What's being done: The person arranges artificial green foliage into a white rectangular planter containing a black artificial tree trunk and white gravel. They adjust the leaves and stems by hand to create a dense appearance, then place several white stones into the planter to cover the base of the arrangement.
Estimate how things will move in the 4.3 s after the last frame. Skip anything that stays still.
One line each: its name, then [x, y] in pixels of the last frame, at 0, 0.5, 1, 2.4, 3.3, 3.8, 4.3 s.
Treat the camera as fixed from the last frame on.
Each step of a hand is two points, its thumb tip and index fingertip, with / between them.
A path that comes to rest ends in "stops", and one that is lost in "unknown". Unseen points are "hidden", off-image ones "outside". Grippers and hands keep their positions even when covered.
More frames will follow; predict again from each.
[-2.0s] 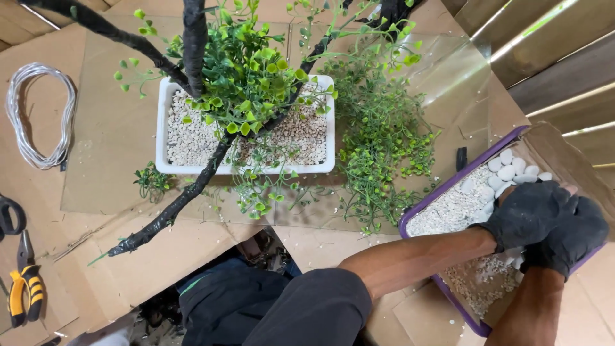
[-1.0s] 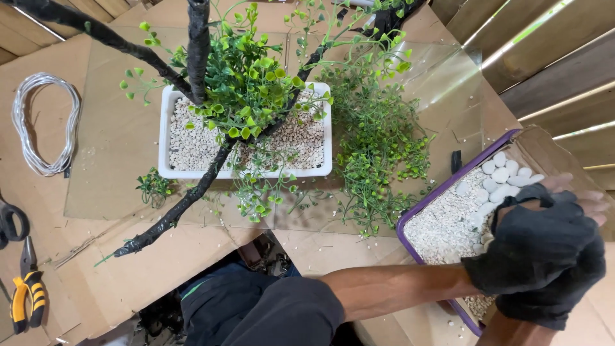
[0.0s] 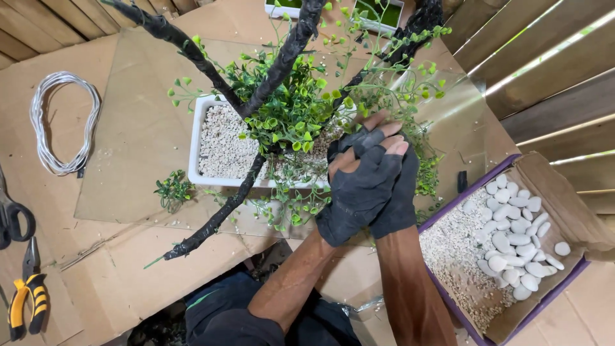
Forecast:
handful of white pebbles: hidden [319, 164] [328, 153] hidden hidden hidden hidden
left hand: [379, 146]/[378, 131] [387, 185]/[383, 161] [381, 204]/[366, 173] [360, 215]/[343, 182] [354, 217]/[342, 190] [353, 215]/[343, 184] [342, 213]/[334, 187]
right hand: [367, 141]/[380, 123] [377, 126]/[361, 108] [361, 99]/[338, 97] [333, 144]/[351, 116] [350, 134]/[354, 129] [326, 145]/[372, 105] [329, 143]/[355, 105]

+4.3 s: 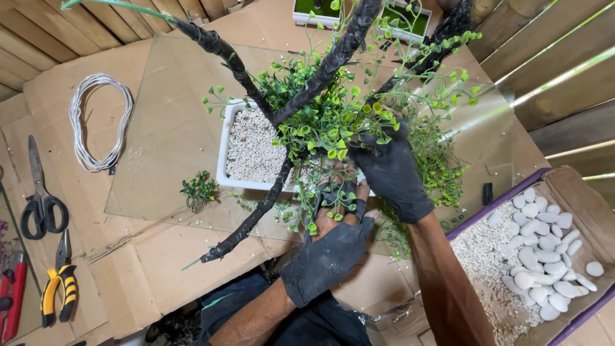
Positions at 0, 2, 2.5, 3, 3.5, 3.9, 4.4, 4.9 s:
handful of white pebbles: hidden hidden hidden hidden [603, 289] [547, 260] [434, 203] [377, 154]
left hand: [358, 221]/[351, 194] [584, 274]/[573, 257] [560, 277]/[575, 256] [589, 277]/[601, 262] [600, 268]/[605, 248] [520, 212]/[532, 213] [406, 211]/[396, 186] [380, 208]/[369, 200]
right hand: [350, 151]/[378, 114] [554, 243]/[549, 253] [553, 230]/[555, 231] [589, 245]/[597, 239] [606, 265]/[599, 260] [543, 244]/[545, 237] [451, 172]/[440, 175] [415, 115]/[398, 106]

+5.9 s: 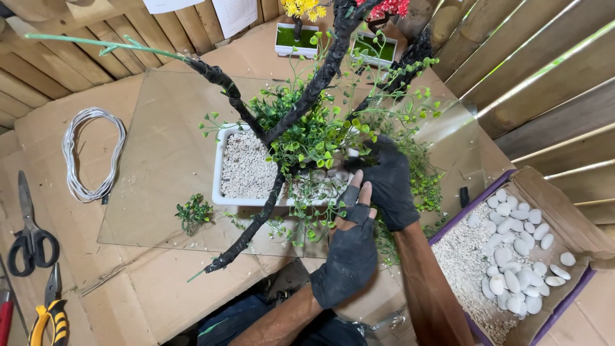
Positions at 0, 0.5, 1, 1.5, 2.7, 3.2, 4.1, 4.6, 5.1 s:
left hand: [373, 210]/[363, 181] [363, 208]/[369, 182] [357, 213]/[360, 198] [355, 218]/[362, 212] [337, 236]/[338, 216] [342, 235]/[339, 217] [342, 242]/[338, 228] [340, 241]/[336, 239] [252, 294]/[271, 292]
right hand: [356, 164]/[367, 140] [368, 137]/[368, 128] [364, 157]/[371, 136] [362, 165]/[367, 150] [348, 194]/[355, 178] [352, 158]/[361, 154] [344, 168]/[342, 160] [343, 164]/[349, 162] [375, 205]/[375, 185]

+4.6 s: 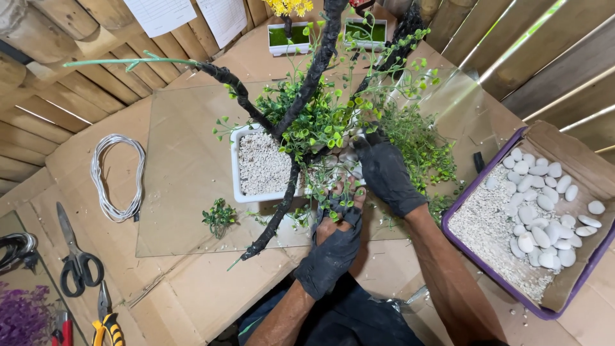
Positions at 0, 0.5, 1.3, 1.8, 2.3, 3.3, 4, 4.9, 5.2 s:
white planter with artificial tree: [304, 156] [304, 156] [305, 157] [306, 161] [312, 156] [316, 161] [315, 162] [305, 156] [305, 156]
left hand: [360, 219]/[356, 219] [284, 280]/[301, 275] [240, 136]/[231, 117] [236, 145]/[232, 129] [239, 160]/[244, 145] [254, 191]/[247, 178] [255, 184]/[253, 167] [366, 290]/[370, 274] [359, 269]/[362, 261]
right hand: [351, 143]/[356, 142] [387, 175]/[384, 158] [365, 175]/[379, 166] [353, 173]/[371, 154] [380, 147]/[382, 137] [382, 121]/[382, 119] [404, 147]/[397, 132] [514, 226]/[545, 206] [514, 226]/[542, 215]

